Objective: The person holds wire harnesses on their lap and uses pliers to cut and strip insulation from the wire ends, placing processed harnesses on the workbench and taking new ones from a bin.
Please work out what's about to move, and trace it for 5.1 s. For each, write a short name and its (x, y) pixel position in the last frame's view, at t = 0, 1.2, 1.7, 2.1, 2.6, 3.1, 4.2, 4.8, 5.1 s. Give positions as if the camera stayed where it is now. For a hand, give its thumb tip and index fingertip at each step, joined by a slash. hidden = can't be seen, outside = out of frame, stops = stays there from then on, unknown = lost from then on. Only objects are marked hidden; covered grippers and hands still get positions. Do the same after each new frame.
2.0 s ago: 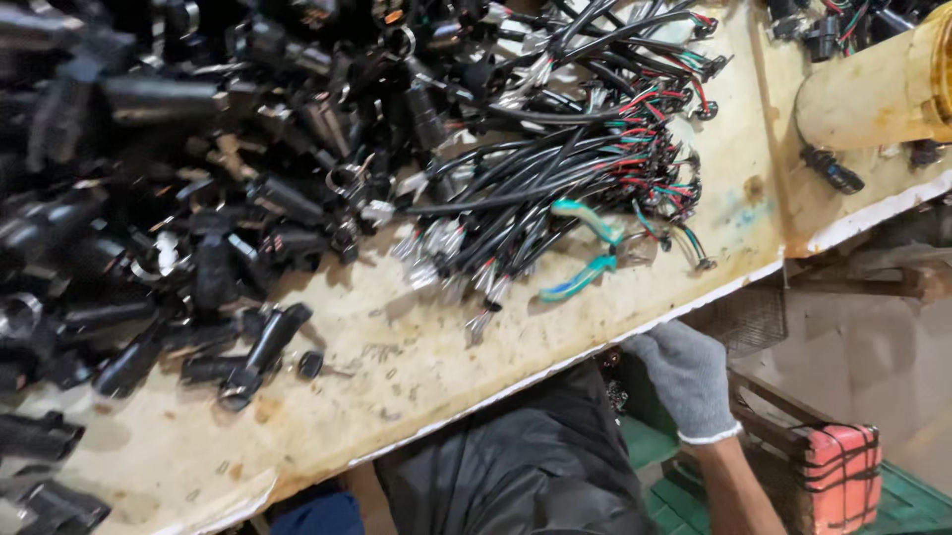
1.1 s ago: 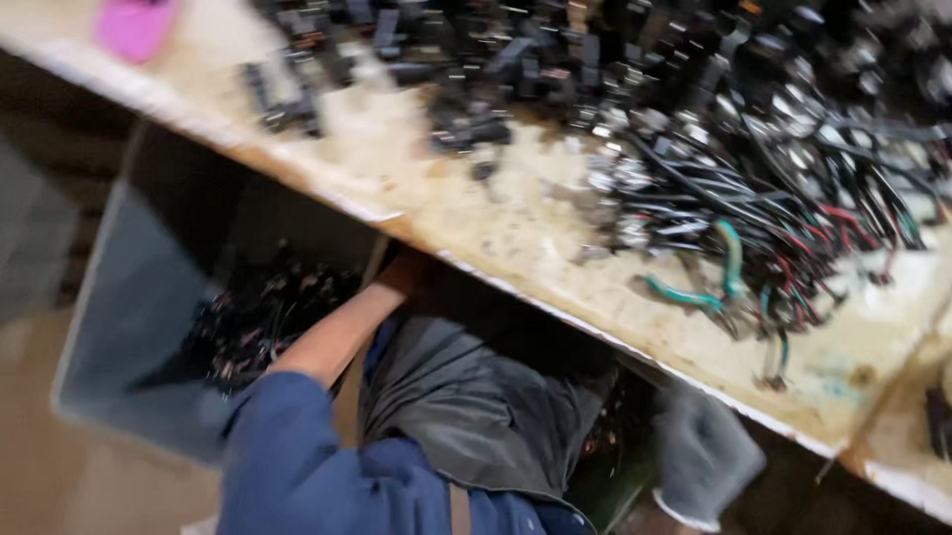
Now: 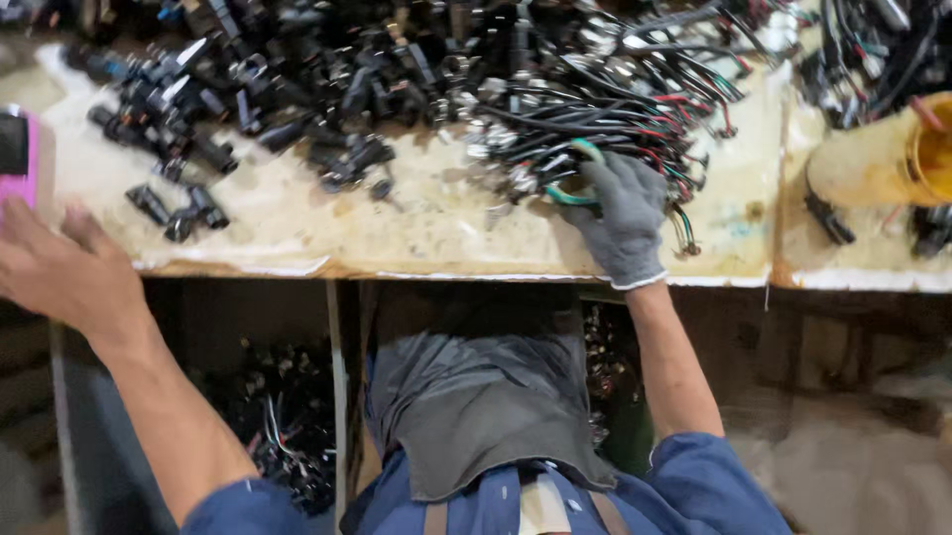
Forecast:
teal-handled pliers: (583, 178) hidden (612, 9) (600, 129) (587, 267) (700, 162) (556, 258) (540, 382) (729, 348)
bundle of black wire harnesses: (595, 131) (580, 105) (532, 163) (544, 124) (560, 157) (560, 157) (560, 157) hidden hidden
black ignition switch: hidden hidden hidden hidden hidden (345, 210) (420, 238) (505, 349) (511, 353)
black wire harness: hidden hidden hidden hidden hidden hidden (514, 297) (414, 357) (458, 374)
left hand: (91, 213)/(7, 195) (642, 173)/(669, 88) (576, 210)/(606, 145) (590, 186)/(609, 99) (407, 217)/(405, 183) (496, 224)/(500, 168) (440, 260)/(415, 231) (533, 355)/(533, 326) (530, 367)/(531, 336)

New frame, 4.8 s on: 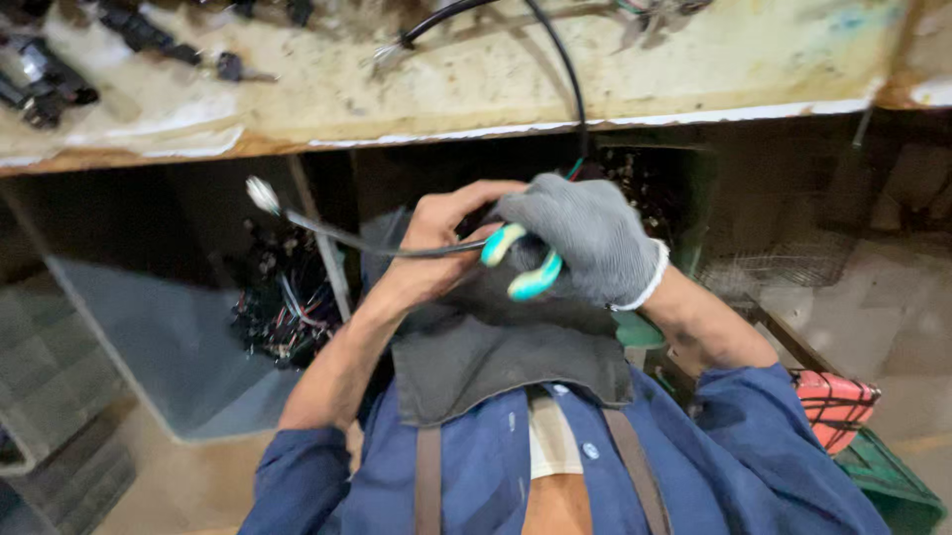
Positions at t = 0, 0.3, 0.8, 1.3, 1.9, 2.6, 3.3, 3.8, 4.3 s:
teal-handled pliers: (524, 262) (787, 212) (567, 115) (608, 9) (597, 55) (680, 82) (734, 204) (579, 85) (559, 132)
black ignition switch: (473, 226) (477, 233) (410, 251) (409, 265) (409, 265) hidden hidden hidden hidden
black wire harness: (364, 242) (423, 259) (498, 240) (523, 192) (523, 192) (523, 192) (523, 192) (523, 192) hidden
black ignition switch: (149, 33) (149, 33) (149, 33) (181, 48) (294, 122) (486, 188) (502, 228) (409, 234) (421, 249)
black wire harness: (547, 30) (547, 30) (547, 30) (547, 30) (519, 2) outside (469, 111) (501, 207) (516, 221)
black wire harness: hidden hidden hidden hidden hidden hidden hidden (460, 3) (524, 40)
left hand: (519, 227)/(519, 190) (513, 243)/(515, 204) (448, 235)/(442, 218) (188, 48)/outside (302, 128)/(270, 110) (488, 193)/(505, 173) (521, 239)/(523, 207) (449, 228)/(448, 215) unknown
right hand: (519, 241)/(513, 208) (581, 227)/(592, 206) (561, 111)/(578, 83) outside (625, 48)/(636, 7) (606, 131)/(626, 79) (568, 202)/(577, 180) (576, 73)/(573, 38) (585, 105)/(587, 87)

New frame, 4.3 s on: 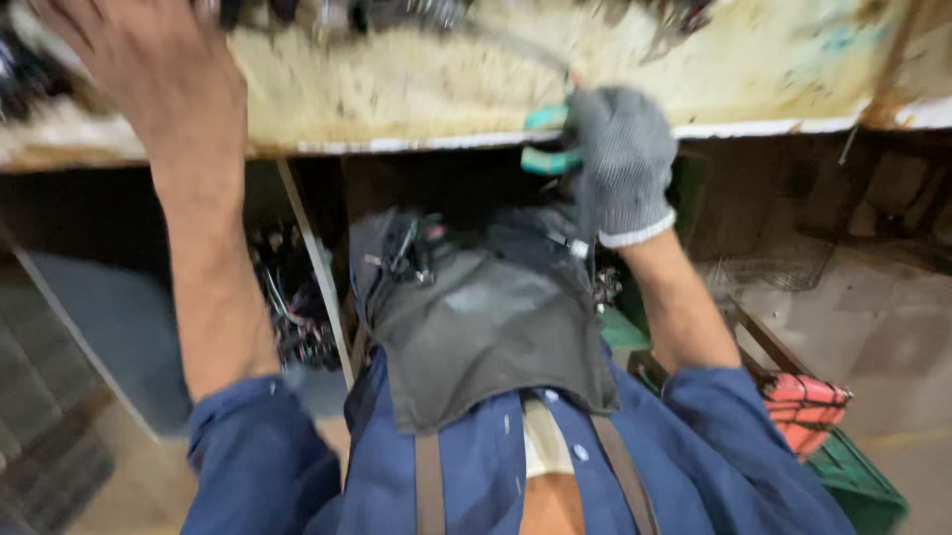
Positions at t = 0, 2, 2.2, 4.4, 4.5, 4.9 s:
teal-handled pliers: (553, 141) (558, 129) (553, 150) (551, 52) (710, 40) (608, 91)
black wire harness: hidden (526, 4) (525, 27) hidden hidden hidden
right hand: (579, 115)/(582, 98) (584, 98)/(584, 84) (573, 126)/(581, 104) (563, 42)/(560, 10) (627, 24)/(639, 9) (616, 103)/(645, 67)

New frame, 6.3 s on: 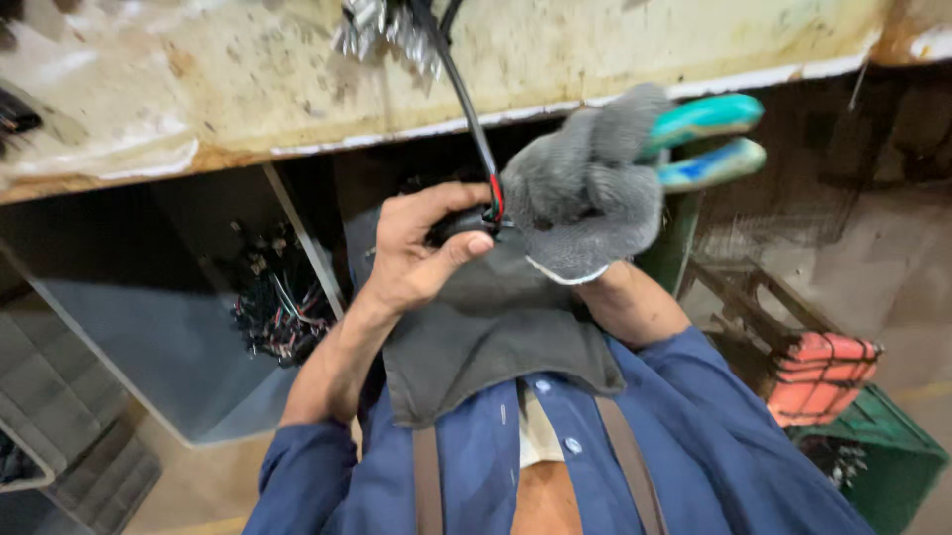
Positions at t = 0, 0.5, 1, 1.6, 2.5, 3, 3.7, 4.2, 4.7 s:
teal-handled pliers: (692, 144) (609, 12) outside (573, 78) (576, 173) (753, 50) (521, 132) (529, 61) (522, 246)
black ignition switch: (469, 226) (399, 229) (406, 242) (406, 242) hidden hidden hidden hidden hidden
black wire harness: (466, 104) (507, 227) (512, 224) (512, 224) hidden hidden hidden hidden hidden
black ignition switch: hidden hidden hidden (201, 36) (480, 206) (527, 270) (439, 244) hidden hidden
black wire harness: hidden hidden hidden outside (592, 78) (584, 126) (522, 230) (522, 230) hidden
black ignition switch: hidden hidden hidden hidden (149, 84) (149, 84) (129, 60) (450, 198) (460, 207)
black wire harness: hidden hidden hidden hidden hidden hidden (490, 4) (531, 3) (434, 90)
left hand: (485, 241)/(484, 199) (439, 236)/(439, 187) (118, 66)/outside (208, 51)/(158, 1) (508, 215)/(506, 174) (550, 297)/(579, 233) (167, 32)/(86, 16) (464, 209)/(474, 177) (485, 207)/(488, 182)
right hand: (520, 170)/(540, 194) (680, 0)/outside outside (549, 85)/(591, 56) (518, 187)/(520, 180) (651, 58)/(659, 42) (525, 115)/(535, 84) (527, 66)/(559, 25) (507, 228)/(504, 193)

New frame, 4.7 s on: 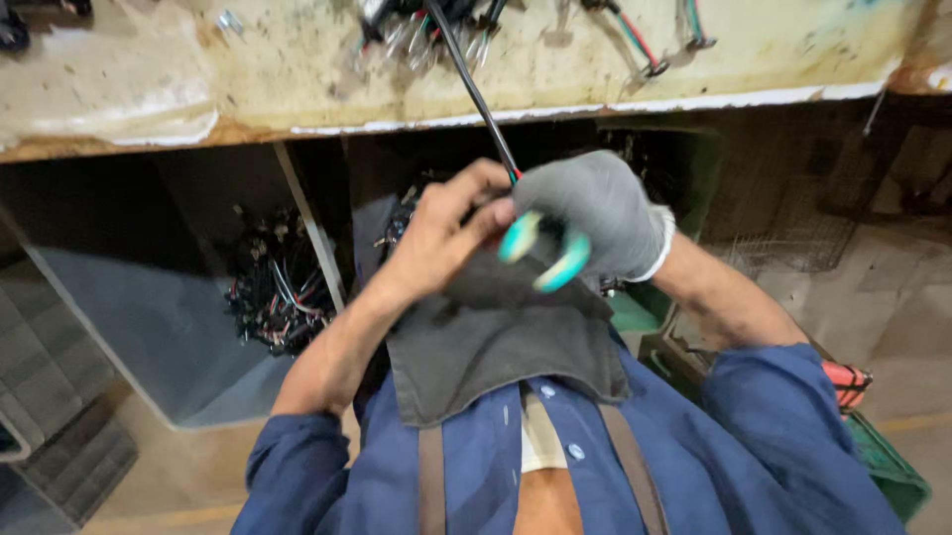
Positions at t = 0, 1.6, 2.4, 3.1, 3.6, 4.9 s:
teal-handled pliers: (544, 250) (532, 76) (784, 171) (647, 10) (578, 122) (675, 57)
black ignition switch: (488, 205) (438, 230) hidden hidden hidden hidden
black wire harness: (469, 86) (531, 220) hidden hidden hidden hidden
black ignition switch: hidden hidden (481, 204) (469, 225) (431, 229) hidden
black wire harness: hidden outside (521, 90) (582, 254) (531, 222) hidden
black wire harness: hidden hidden hidden hidden outside (500, 105)
right hand: (530, 231)/(531, 195) (557, 74)/(559, 28) (550, 190)/(556, 143) (588, 20)/outside (609, 114)/(616, 83) (582, 38)/(575, 60)

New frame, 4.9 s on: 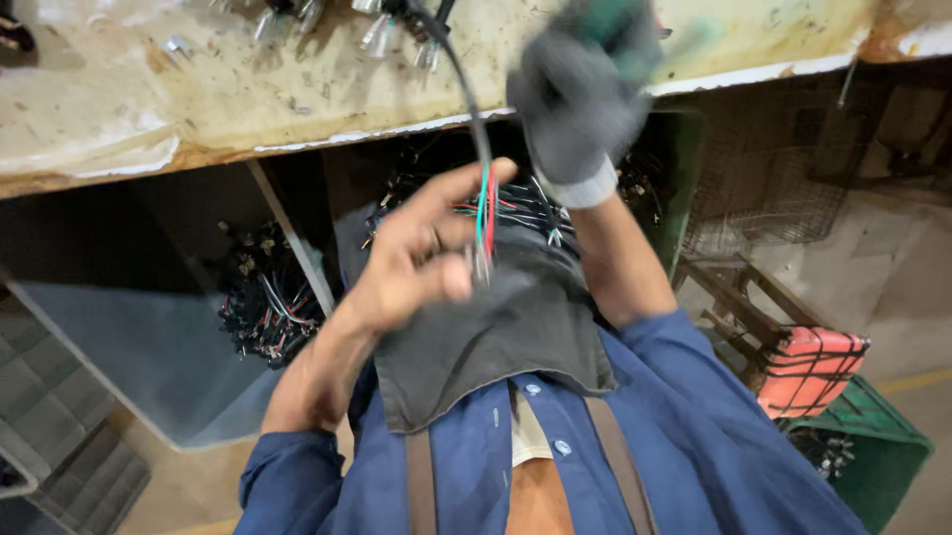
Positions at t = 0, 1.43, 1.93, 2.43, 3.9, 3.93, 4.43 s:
teal-handled pliers: (640, 42) hidden (554, 88) (660, 101) (457, 140) (443, 136) (500, 175)
black wire harness: (469, 104) (516, 207) hidden hidden hidden hidden hidden
black ignition switch: (454, 260) (408, 229) hidden hidden hidden hidden hidden
black ignition switch: hidden hidden (366, 145) (462, 194) hidden hidden hidden
black wire harness: hidden hidden outside (530, 205) hidden hidden hidden
black ignition switch: hidden hidden hidden hidden (227, 0) (227, 0) (420, 182)
black wire harness: hidden hidden hidden hidden (453, 4) (447, 9) (437, 34)
right hand: (546, 29)/(541, 52) outside (583, 49)/(586, 15) (552, 105)/(560, 91) (471, 106)/(465, 86) (462, 106)/(456, 83) (472, 170)/(456, 145)

